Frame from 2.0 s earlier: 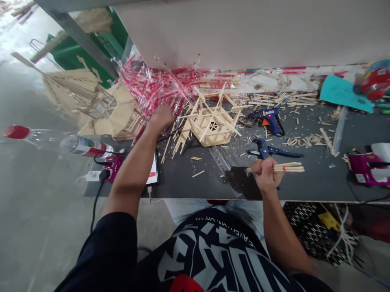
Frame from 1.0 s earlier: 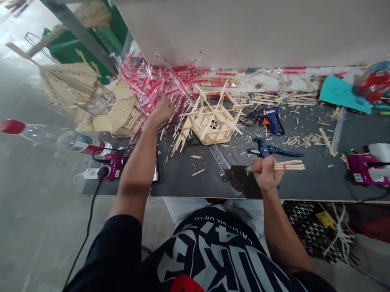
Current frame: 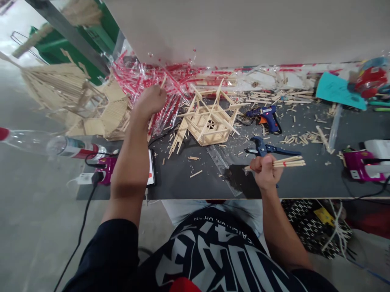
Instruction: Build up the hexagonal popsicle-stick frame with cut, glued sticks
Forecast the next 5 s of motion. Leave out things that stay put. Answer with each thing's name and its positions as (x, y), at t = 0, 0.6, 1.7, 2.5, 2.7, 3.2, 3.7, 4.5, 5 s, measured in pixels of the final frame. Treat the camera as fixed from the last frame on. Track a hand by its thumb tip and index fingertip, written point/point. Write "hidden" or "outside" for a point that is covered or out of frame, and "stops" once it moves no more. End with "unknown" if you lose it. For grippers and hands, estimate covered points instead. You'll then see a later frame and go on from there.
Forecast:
bundle of wooden sticks: (280, 164) (279, 166) (281, 166) (263, 167) (261, 177) (250, 194) (241, 217) (198, 164) (179, 142)
bunch of clear and red plastic wrappers: hidden hidden hidden hidden hidden hidden hidden (263, 184) (251, 193)

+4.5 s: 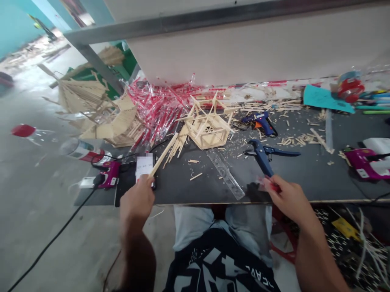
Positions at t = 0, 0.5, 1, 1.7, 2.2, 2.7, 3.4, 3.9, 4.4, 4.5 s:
bundle of wooden sticks: (198, 161) (180, 143) stops
bunch of clear and red plastic wrappers: (267, 185) (255, 194) (273, 170) (254, 168) (155, 72) (150, 90) hidden hidden hidden hidden
right hand: (265, 183)/(274, 192) (252, 191)/(264, 201) (245, 165)/(241, 182) (230, 167)/(216, 163) (262, 173)/(258, 167) (260, 173)/(253, 175) (259, 173)/(259, 171) (275, 170)/(278, 168) (279, 168)/(284, 165) (278, 163)/(282, 158)

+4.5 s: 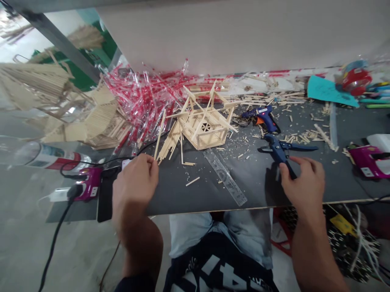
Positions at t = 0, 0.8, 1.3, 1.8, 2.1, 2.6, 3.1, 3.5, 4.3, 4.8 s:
long wooden stick: (160, 136) (200, 148) (172, 156) (195, 156) (194, 156) (196, 156) (232, 134) (258, 140) (249, 142) (249, 139)
short wooden stick: (193, 182) (193, 182) (203, 170) (201, 179) (201, 178) (200, 178) (229, 167) (246, 163) (242, 162) (242, 161)
left hand: (152, 162)/(154, 168) (182, 169)/(181, 171) (188, 174)/(186, 175) (197, 175)/(198, 176) (198, 173)/(200, 175) (201, 173)/(201, 176) (228, 162)/(229, 163) (242, 160)/(246, 161) (237, 161)/(239, 161) (237, 160)/(240, 160)
right hand: (281, 163)/(285, 158) (203, 181)/(197, 180) (206, 171)/(203, 174) (201, 175)/(199, 178) (201, 174)/(198, 176) (204, 174)/(198, 175) (230, 165)/(226, 161) (247, 162)/(244, 159) (243, 161)/(242, 160) (241, 160)/(240, 159)

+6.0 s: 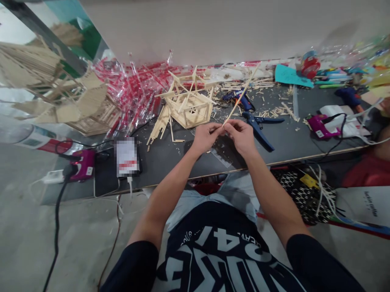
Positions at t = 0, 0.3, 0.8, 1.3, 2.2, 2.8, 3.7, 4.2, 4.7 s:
blue-handled cutter: (257, 126) (257, 126) (257, 126) (257, 126) (256, 127) (250, 135) (233, 135) (229, 136) (230, 135)
long wooden stick: (240, 97) (231, 111) (232, 117) (249, 110) (232, 119) (230, 108) (232, 113) (229, 116) (230, 115)
short wooden stick: (222, 127) (224, 132) (224, 136) (228, 133) (208, 132) (217, 128) (217, 130) stops
left hand: (225, 129)/(226, 132) (225, 136)/(225, 138) (222, 139)/(222, 141) (224, 137)/(226, 140) (204, 133)/(207, 139) (219, 132)/(217, 134) (214, 135)/(213, 140) stops
right hand: (222, 124)/(225, 125) (221, 132)/(225, 135) (220, 135)/(226, 139) (223, 133)/(229, 136) (250, 136)/(261, 119) (244, 139)/(256, 151) (228, 141)/(241, 151) (230, 139)/(236, 149) (230, 140)/(236, 149)

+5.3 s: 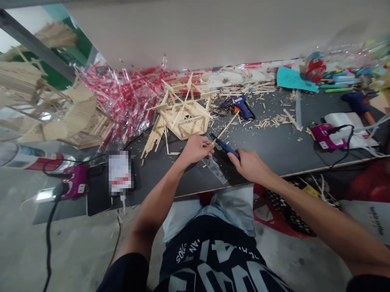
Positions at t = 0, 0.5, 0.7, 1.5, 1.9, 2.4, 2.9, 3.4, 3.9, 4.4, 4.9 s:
blue-handled cutter: (227, 149) (225, 150) (224, 153) (253, 143) (257, 142) stops
long wooden stick: (226, 128) (225, 128) (226, 107) (226, 107) (229, 103) (238, 105) (219, 129) (218, 134) (220, 135) (221, 134) (222, 130)
short wooden stick: (213, 144) (211, 144) (209, 146) (211, 145) (217, 154) (218, 144) (214, 143) (213, 143) (214, 143) (215, 142) (215, 138)
left hand: (213, 146)/(213, 150) (212, 147)/(212, 153) (210, 148)/(210, 153) (209, 146)/(213, 145) (213, 153)/(216, 154) (216, 148)/(220, 147) (213, 145)/(215, 145) (212, 146)/(213, 149) (213, 146)/(214, 149) (214, 145)/(213, 149) (212, 142)/(214, 144)
right hand: (229, 153)/(234, 161) (229, 157)/(232, 163) (227, 159)/(230, 165) (245, 147)/(258, 141) (218, 117)/(214, 120) (238, 114)/(236, 115) (220, 130)/(220, 134) (216, 138)/(216, 141) stops

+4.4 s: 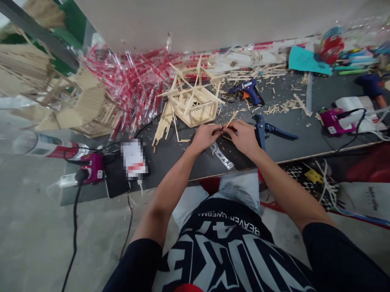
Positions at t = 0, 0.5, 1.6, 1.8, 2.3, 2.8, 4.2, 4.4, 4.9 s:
blue-handled cutter: (264, 130) (264, 130) (263, 133) (265, 131) (263, 128) (241, 138) (253, 137) (270, 131) (280, 133)
right hand: (224, 129)/(224, 131) (223, 126)/(222, 128) (249, 149)/(272, 122) (251, 148)/(275, 125) (267, 140)/(267, 141) (241, 147)/(248, 153) (254, 144)/(259, 148) (270, 138)/(277, 138) (262, 117)/(262, 113)

